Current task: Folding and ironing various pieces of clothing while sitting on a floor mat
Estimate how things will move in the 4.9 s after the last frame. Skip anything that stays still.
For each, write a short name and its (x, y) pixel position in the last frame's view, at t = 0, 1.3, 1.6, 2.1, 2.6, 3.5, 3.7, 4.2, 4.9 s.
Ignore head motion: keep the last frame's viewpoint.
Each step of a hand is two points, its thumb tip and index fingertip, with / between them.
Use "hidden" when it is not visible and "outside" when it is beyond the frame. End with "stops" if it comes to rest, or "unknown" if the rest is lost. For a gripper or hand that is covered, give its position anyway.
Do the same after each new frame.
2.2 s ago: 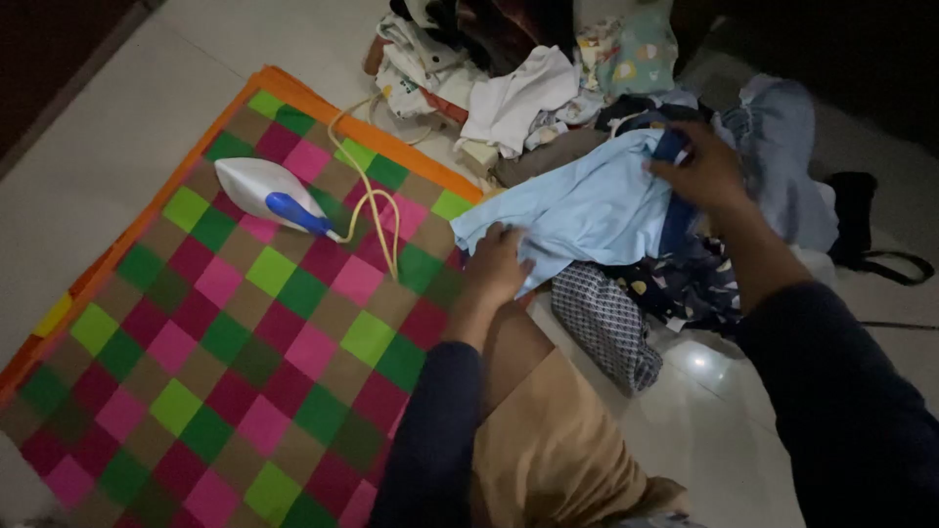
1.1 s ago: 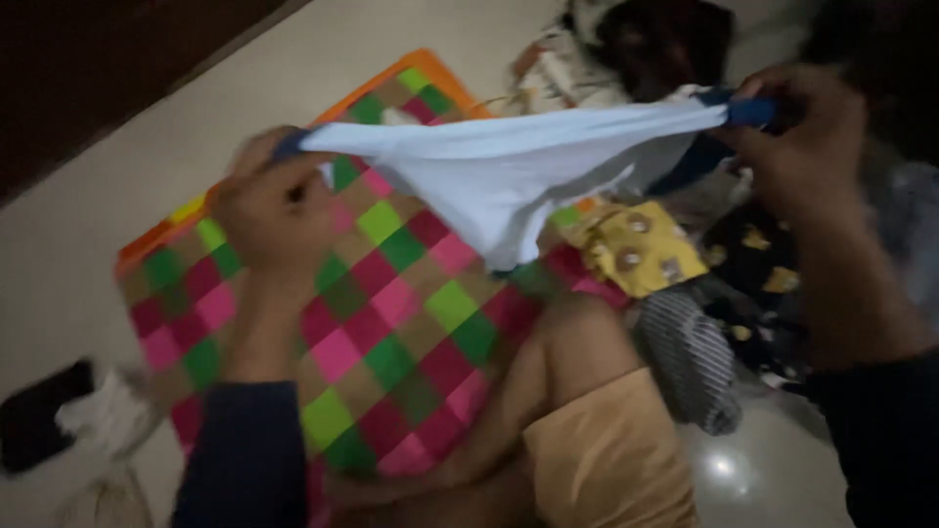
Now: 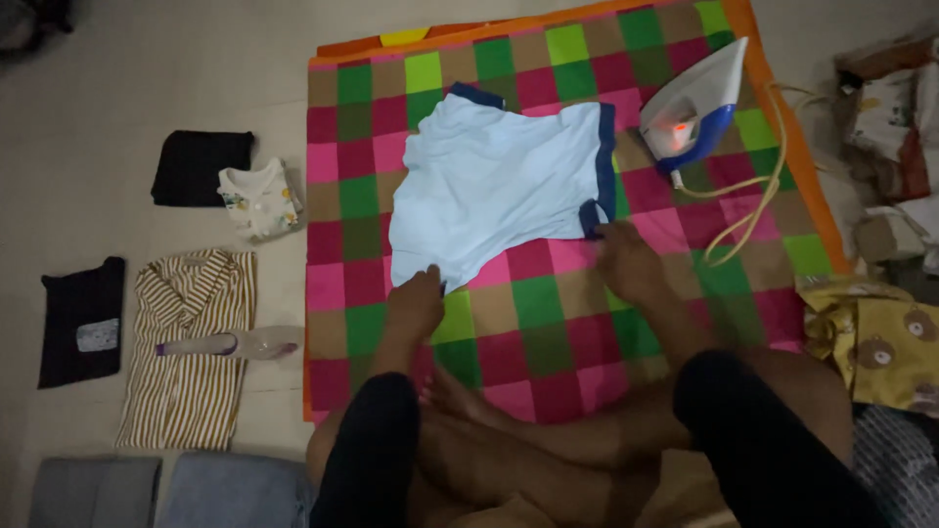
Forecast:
light blue T-shirt with navy trim: (499, 183) (508, 199) (503, 220) (502, 229) (487, 244) (476, 230) (492, 224) (524, 185) (524, 185)
left hand: (434, 292)/(431, 273) (446, 117)/(449, 20) (524, 334)/(517, 288) (545, 333)/(548, 295) (595, 325)/(593, 303) (550, 268)/(552, 279) (599, 274)/(586, 258) (929, 382)/outside outside
right hand: (601, 257)/(599, 238) (653, 182)/(684, 140) (600, 305)/(616, 276) (598, 308)/(605, 287) (607, 307)/(613, 281) (612, 290)/(613, 275) (636, 281)/(649, 263) outside outside

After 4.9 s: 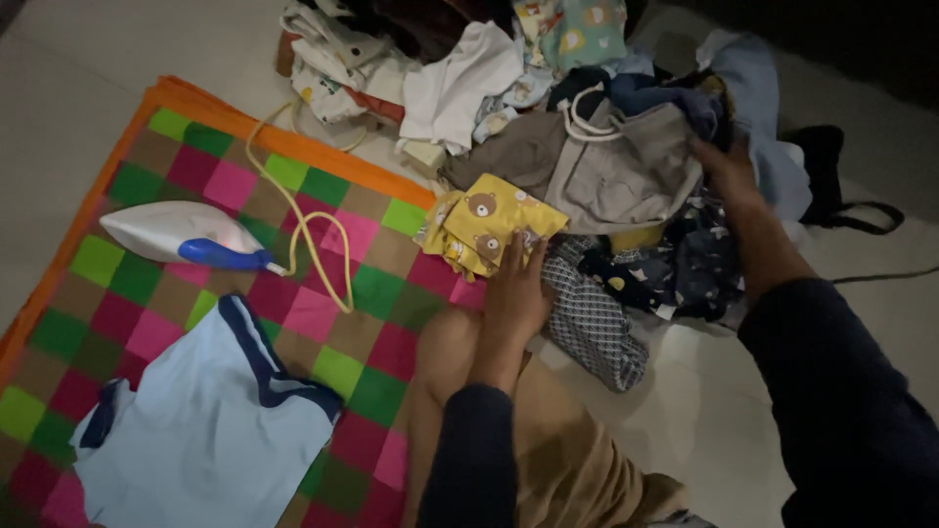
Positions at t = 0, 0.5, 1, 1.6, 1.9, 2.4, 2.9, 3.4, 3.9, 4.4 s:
navy blue shorts: hidden hidden hidden hidden hidden hidden (622, 200) (622, 200) (556, 214) (272, 421)
bunch of black bear-print, blue and grey clothes: (638, 150) (649, 148) (636, 148) (673, 91) (649, 96) (617, 113) (637, 97) (627, 112) (669, 119) hidden
left hand: (546, 289)/(540, 239) (547, 285)/(539, 237) (544, 286)/(539, 241) (544, 295)/(554, 272) (541, 295)/(551, 270) (535, 294)/(542, 272) (539, 295)/(547, 274) (535, 310)/(539, 292) (500, 272)/(494, 243) (217, 412)/(196, 395)
right hand: (695, 152)/(721, 134) (713, 137)/(700, 150) (647, 190)/(647, 149) (695, 121)/(737, 99) (660, 141)/(717, 81) (630, 199)/(605, 150) (668, 156)/(650, 127) (653, 163)/(656, 166) (596, 133)/(592, 128) (283, 284)/(278, 275)

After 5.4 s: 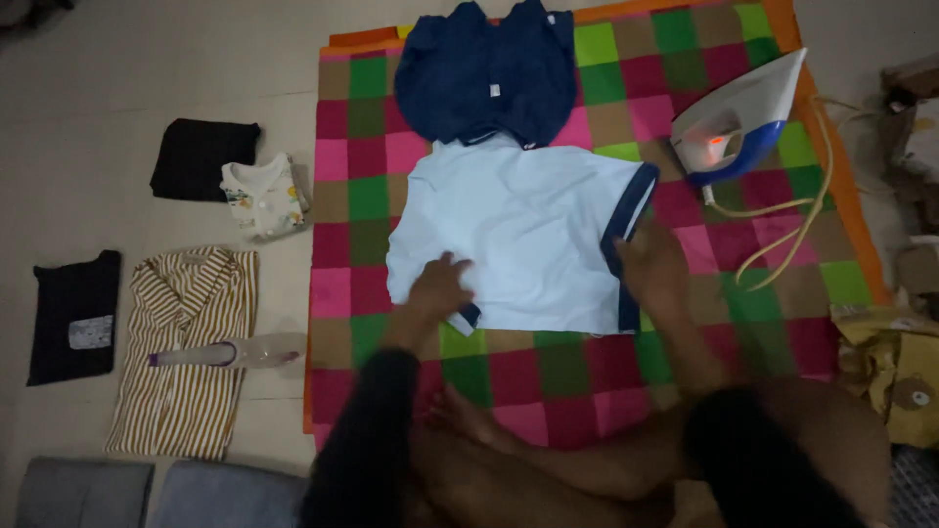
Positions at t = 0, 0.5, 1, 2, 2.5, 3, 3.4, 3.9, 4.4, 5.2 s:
light blue T-shirt with navy trim: (521, 238) (487, 253) (484, 251) (535, 206) (551, 250) (569, 277) (590, 285) (562, 306) (591, 281) (530, 111)
left hand: (471, 291)/(466, 251) (556, 308)/(546, 311) (489, 276)/(496, 270) (555, 272)/(555, 263) (520, 274)/(516, 260) (480, 292)/(470, 272) (469, 306)/(457, 285) (451, 257)/(449, 239) (454, 341)/(479, 310) (300, 99)/(262, 73)
right hand: (609, 243)/(624, 227) (559, 311)/(557, 308) (628, 316)/(629, 318) (656, 311)/(646, 300) (742, 375)/(732, 363) (725, 377)/(717, 365) (718, 379)/(710, 367) (698, 335)/(693, 325) (801, 174)/(762, 175) (819, 159)/(826, 168)

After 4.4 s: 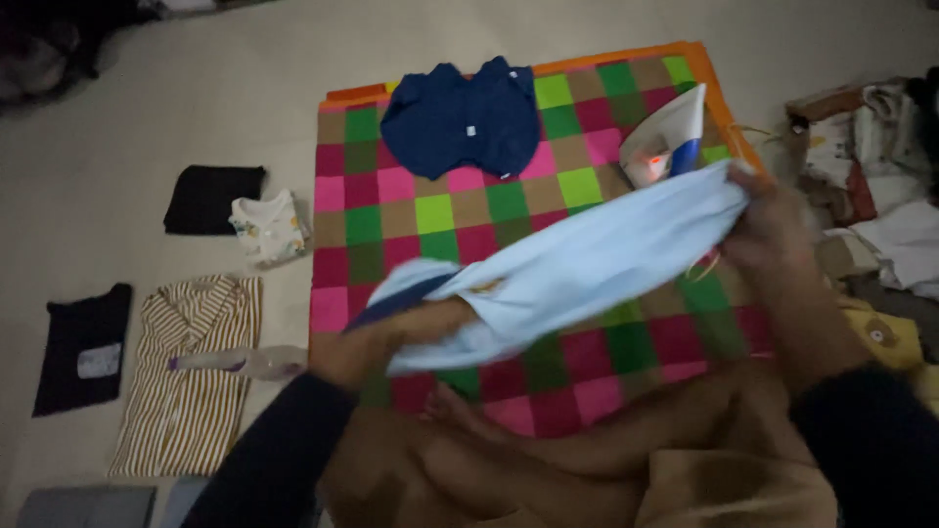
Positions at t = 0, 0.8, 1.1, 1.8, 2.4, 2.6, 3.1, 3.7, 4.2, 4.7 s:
light blue T-shirt with navy trim: (565, 274) (507, 128) (513, 192) (521, 195) (518, 198) (522, 201) (522, 204) stops
left hand: (442, 313)/(464, 291) (314, 110)/(284, 89) (379, 238)/(374, 236) (452, 252)/(450, 229) (460, 275)/(458, 277) (457, 280)/(453, 279) (459, 284)/(444, 276) (458, 289)/(444, 277) (476, 276)/(450, 263) (407, 229)/(398, 225)
right hand: (731, 175)/(703, 179) (742, 161)/(748, 168) (605, 302)/(606, 290) (571, 291)/(564, 275) (549, 291)/(545, 286) (552, 311)/(546, 301) (537, 297)/(535, 287) (536, 308)/(532, 295) (536, 310)/(533, 296) (531, 321)/(531, 308)

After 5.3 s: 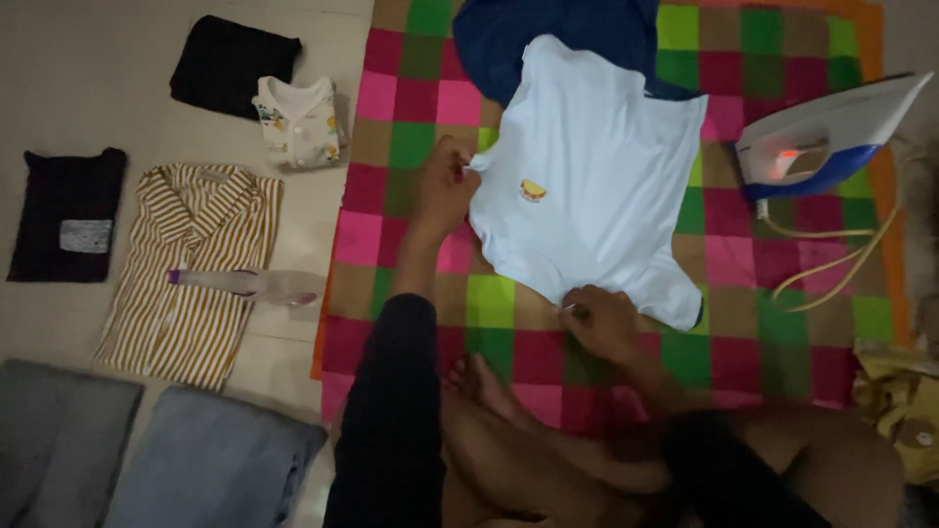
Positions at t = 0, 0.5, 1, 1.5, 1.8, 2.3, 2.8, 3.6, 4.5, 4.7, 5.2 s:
light blue T-shirt with navy trim: (590, 183) (580, 169) (483, 157) outside (411, 13) stops
navy blue shorts: (528, 29) (528, 29) (528, 29) (568, 13) (588, 49) (632, 295) (767, 334) (680, 293) (632, 336) (680, 323) (679, 347)
left hand: (470, 172)/(464, 156) (453, 160)/(456, 154) (456, 111)/(435, 103) (439, 46)/(395, 7) (557, 208)/(568, 161) (617, 297)/(611, 283) (677, 357)/(661, 334) (584, 270)/(567, 239) (654, 336)/(634, 336) (659, 334)/(642, 338) (618, 278)/(610, 289)
right hand: (562, 315)/(566, 303) (569, 262)/(576, 248) (553, 168)/(552, 162) (581, 153)/(583, 127) (584, 230)/(582, 221) (627, 301)/(616, 294) (662, 279)/(639, 269) (700, 233)/(672, 208) (639, 304)/(622, 303) (652, 308)/(633, 303) (755, 289)/(731, 281)

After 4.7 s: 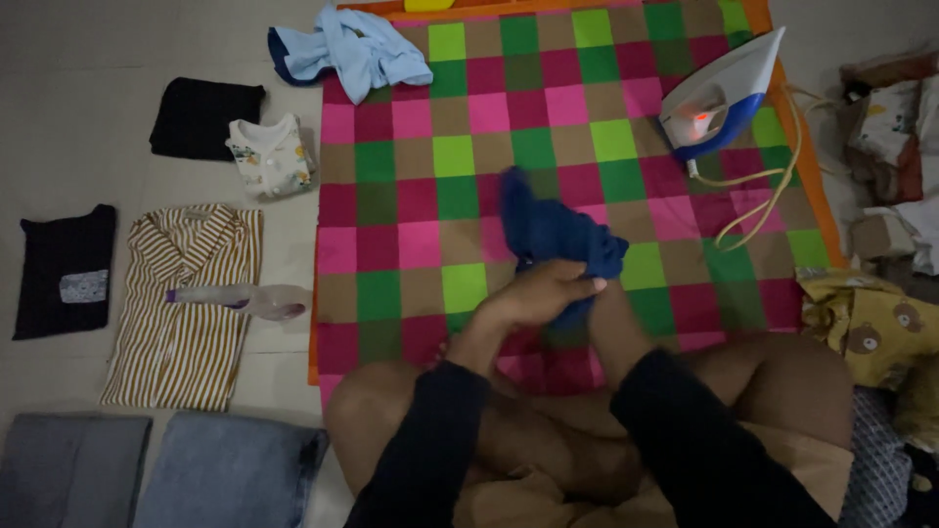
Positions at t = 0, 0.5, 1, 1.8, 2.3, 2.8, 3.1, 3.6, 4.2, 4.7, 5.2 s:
navy blue shorts: (565, 246) (579, 270) (477, 210) (553, 249) (519, 164) (538, 176) (549, 180) (560, 170) (569, 160) (512, 168) (517, 151)
left hand: (603, 287)/(594, 296) (561, 246)/(561, 260) (452, 165)/(463, 162) (470, 235)/(448, 228) (409, 144)/(401, 126) (439, 127)/(430, 121) (420, 153)/(386, 125) (475, 182)/(440, 146) (495, 163)/(472, 150) (434, 233)/(430, 232) (414, 192)/(412, 194)
right hand: (600, 269)/(585, 269) (682, 236)/(662, 233) (784, 167)/(785, 169) (618, 188)/(621, 144) (678, 89)/(706, 46) (681, 58)/(670, 12) (690, 70)/(684, 25) (708, 59)/(703, 17) (566, 25)/outside (599, 228)/(603, 229) (616, 211)/(620, 219)

